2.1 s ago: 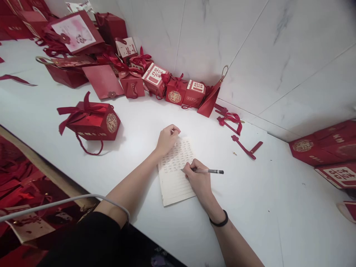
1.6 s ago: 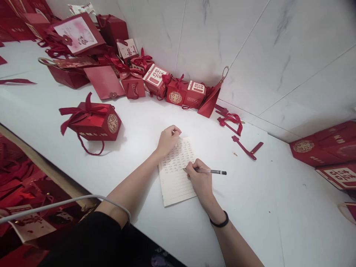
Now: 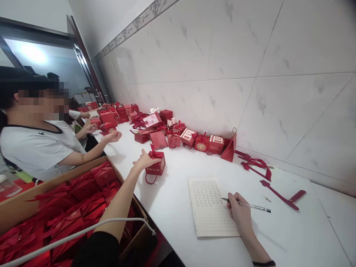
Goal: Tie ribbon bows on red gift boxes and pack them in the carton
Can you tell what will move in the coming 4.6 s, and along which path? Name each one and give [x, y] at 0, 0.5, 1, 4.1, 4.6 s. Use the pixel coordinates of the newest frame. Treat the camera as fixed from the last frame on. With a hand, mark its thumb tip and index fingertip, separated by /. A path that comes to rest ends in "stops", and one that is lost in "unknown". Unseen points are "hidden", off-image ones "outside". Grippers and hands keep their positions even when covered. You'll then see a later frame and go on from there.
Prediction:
red gift box with ribbon bow and cord handle: [156, 163] [174, 177] [175, 184] hidden hidden
left hand: [161, 158]/[143, 149] [176, 176]/[169, 165] [174, 176]/[178, 179] [114, 156]/[109, 153] [210, 172]/[212, 174]
right hand: [227, 193]/[234, 205] [226, 190]/[229, 202] stops

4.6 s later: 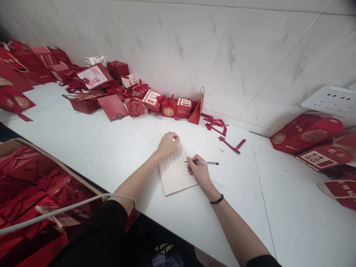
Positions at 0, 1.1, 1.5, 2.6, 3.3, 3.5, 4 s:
right hand: [187, 156]/[192, 164] [186, 162]/[193, 167] [187, 161]/[194, 167] [188, 160]/[195, 167] [187, 161]/[194, 168] [187, 161]/[195, 168] [190, 161]/[198, 167]

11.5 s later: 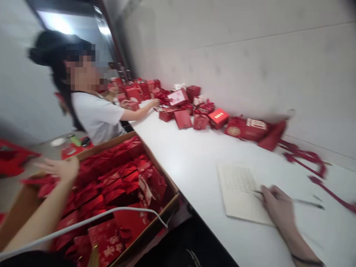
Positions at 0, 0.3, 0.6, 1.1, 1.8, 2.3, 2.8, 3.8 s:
pen with black cap: [289, 200] [290, 198] [290, 198] [290, 198] [292, 198] [292, 198] [304, 199] [279, 189]
small red gift box with gold emblem and bow: [236, 128] [236, 128] [236, 128] [236, 128] [236, 128] [236, 128] [236, 128] [234, 121]
right hand: [262, 187]/[268, 200] [265, 181]/[269, 192] [263, 180]/[267, 189] [263, 181]/[269, 192] [266, 188]/[278, 199] [267, 189]/[280, 199] [277, 184]/[285, 199] [262, 178]/[266, 189]

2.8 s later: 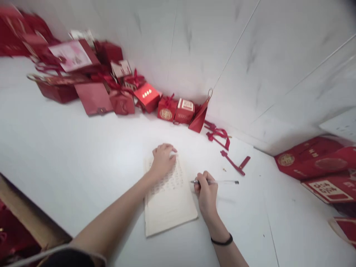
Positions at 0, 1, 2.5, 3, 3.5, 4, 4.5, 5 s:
pen with black cap: [215, 182] [199, 176] [204, 182] [209, 180] stops
small red gift box with gold emblem and bow: [167, 110] [165, 106] outside outside hidden hidden hidden hidden
left hand: [172, 156]/[176, 152] [171, 112]/[155, 99] outside outside [62, 143]/[37, 149] [176, 153]/[173, 157] [182, 166]/[179, 166] [188, 175]/[180, 166]
right hand: [197, 174]/[202, 186] [186, 170]/[190, 178] [190, 179]/[195, 188] [188, 178]/[194, 188] [190, 172]/[193, 181] [191, 171]/[197, 181] [193, 175]/[200, 185] [193, 177]/[202, 185]

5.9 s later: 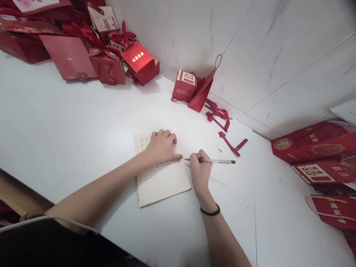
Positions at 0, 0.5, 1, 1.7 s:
pen with black cap: [210, 161] [202, 159] [197, 156] [200, 166]
red triangular gift box with loop handle: [201, 94] [201, 94] [206, 89] [19, 174]
left hand: [181, 156]/[174, 146] [173, 118]/[171, 108] [202, 80]/[202, 81] [7, 129]/[32, 131]
right hand: [192, 157]/[199, 164] [189, 153]/[194, 162] [185, 151]/[189, 158] [195, 150]/[184, 152]

